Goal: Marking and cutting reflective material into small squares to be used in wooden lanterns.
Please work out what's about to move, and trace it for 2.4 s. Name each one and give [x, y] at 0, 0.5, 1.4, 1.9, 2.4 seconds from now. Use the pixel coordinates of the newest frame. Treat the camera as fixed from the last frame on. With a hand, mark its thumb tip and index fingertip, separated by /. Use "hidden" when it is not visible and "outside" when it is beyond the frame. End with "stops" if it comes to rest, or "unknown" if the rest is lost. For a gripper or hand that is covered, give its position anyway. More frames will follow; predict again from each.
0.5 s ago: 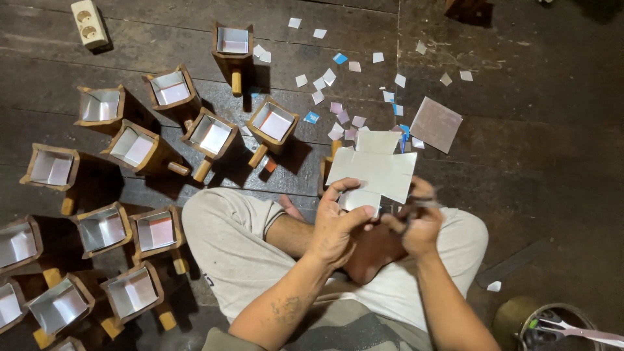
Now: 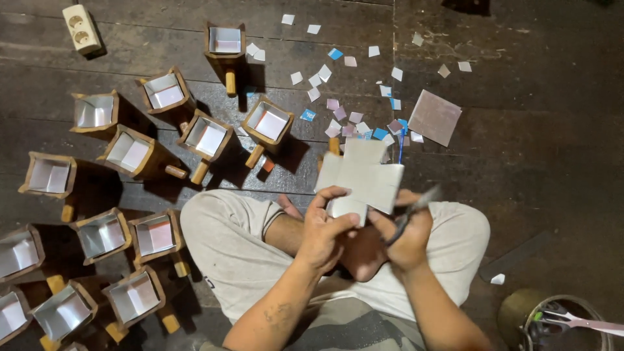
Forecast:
cross-shaped silver reflective sheet: [360, 179] [357, 189] [352, 206] [347, 204] [302, 160]
black-handled scissors: [409, 212] [378, 225] [386, 241] [386, 233] [406, 187]
small blue and silver offcut: hidden hidden [354, 249] [343, 249] [386, 184]
left hand: [358, 217]/[343, 194] [353, 225]/[342, 206] [326, 229]/[317, 176] [318, 224]/[320, 199] [300, 190]/[281, 174]
right hand: [369, 218]/[395, 208] [362, 218]/[380, 215] [390, 209]/[354, 222] [369, 232]/[357, 224] [381, 198]/[394, 190]

